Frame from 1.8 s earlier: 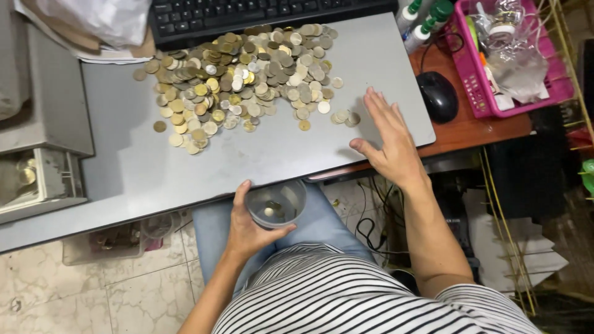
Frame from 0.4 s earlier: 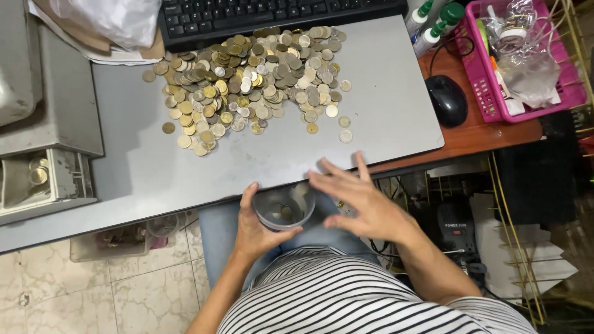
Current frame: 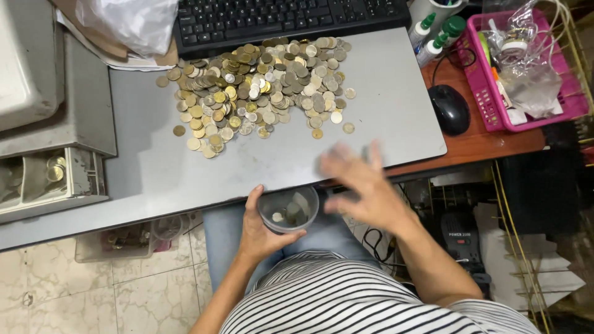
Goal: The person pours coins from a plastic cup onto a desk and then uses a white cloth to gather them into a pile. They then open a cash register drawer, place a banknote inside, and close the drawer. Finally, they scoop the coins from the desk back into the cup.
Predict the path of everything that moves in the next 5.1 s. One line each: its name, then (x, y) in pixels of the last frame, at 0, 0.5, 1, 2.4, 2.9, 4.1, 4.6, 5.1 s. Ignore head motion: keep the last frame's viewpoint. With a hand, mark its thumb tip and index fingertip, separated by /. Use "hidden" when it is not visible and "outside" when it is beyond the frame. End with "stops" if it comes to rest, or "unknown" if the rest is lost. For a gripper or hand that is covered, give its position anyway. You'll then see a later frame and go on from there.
clear plastic cup: (288, 208) (288, 210) (282, 212) (285, 206) (281, 205) (278, 210) (276, 215) (279, 206)
left hand: (303, 235)/(260, 187) (302, 236)/(260, 185) (298, 238)/(253, 184) (298, 228)/(254, 181) (300, 228)/(254, 181) (293, 240)/(252, 185) (297, 237)/(253, 184) (276, 218)/(253, 179)
right hand: (324, 205)/(324, 162) (319, 177)/(328, 135) (318, 164)/(327, 135) (301, 170)/(306, 130) (290, 216)/(279, 196) (301, 162)/(316, 120) (293, 231)/(277, 204) unknown

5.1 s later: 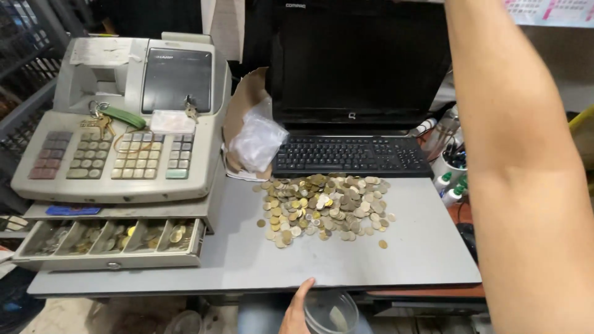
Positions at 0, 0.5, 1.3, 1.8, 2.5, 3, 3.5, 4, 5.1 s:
left hand: (328, 324)/(309, 282) outside/(317, 278) outside/(319, 283) stops

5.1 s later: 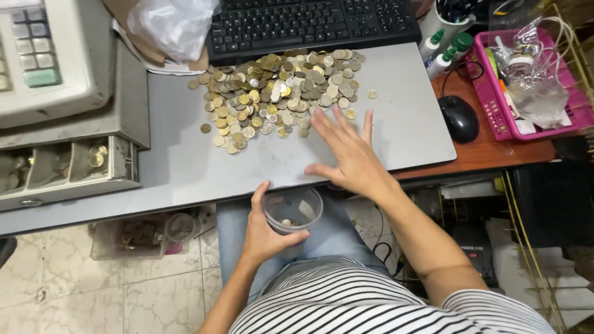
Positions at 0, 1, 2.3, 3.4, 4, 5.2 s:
right hand: (304, 176)/(311, 124) (341, 190)/(340, 165) (316, 182)/(324, 141) (312, 180)/(319, 137) (318, 161)/(323, 115) (296, 197)/(292, 149)

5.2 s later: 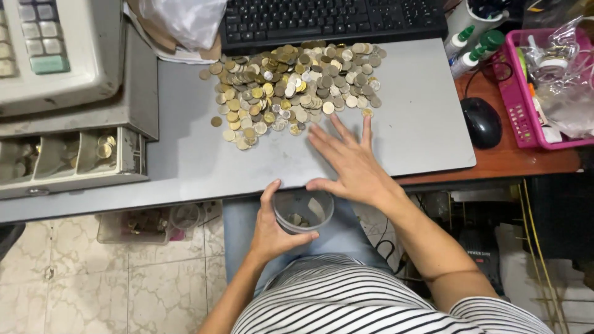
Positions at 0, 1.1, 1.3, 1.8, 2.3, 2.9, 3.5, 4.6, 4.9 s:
right hand: (305, 199)/(303, 149) (329, 166)/(339, 123) (324, 191)/(321, 155) (311, 191)/(312, 144) (337, 198)/(320, 153) (346, 133)/(366, 85) (336, 229)/(337, 168) (347, 153)/(346, 110) (343, 148)/(348, 107)

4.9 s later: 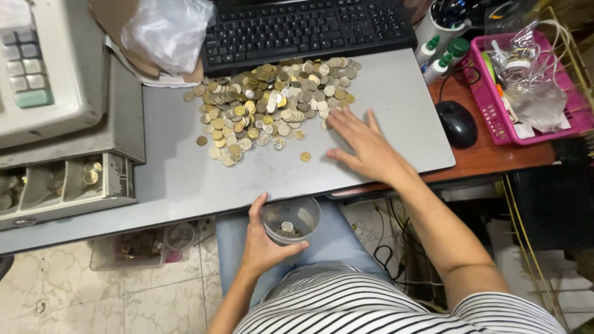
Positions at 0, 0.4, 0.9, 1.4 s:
right hand: (326, 155)/(328, 116) (326, 231)/(314, 184) (315, 213)/(314, 168) (310, 201)/(311, 157)

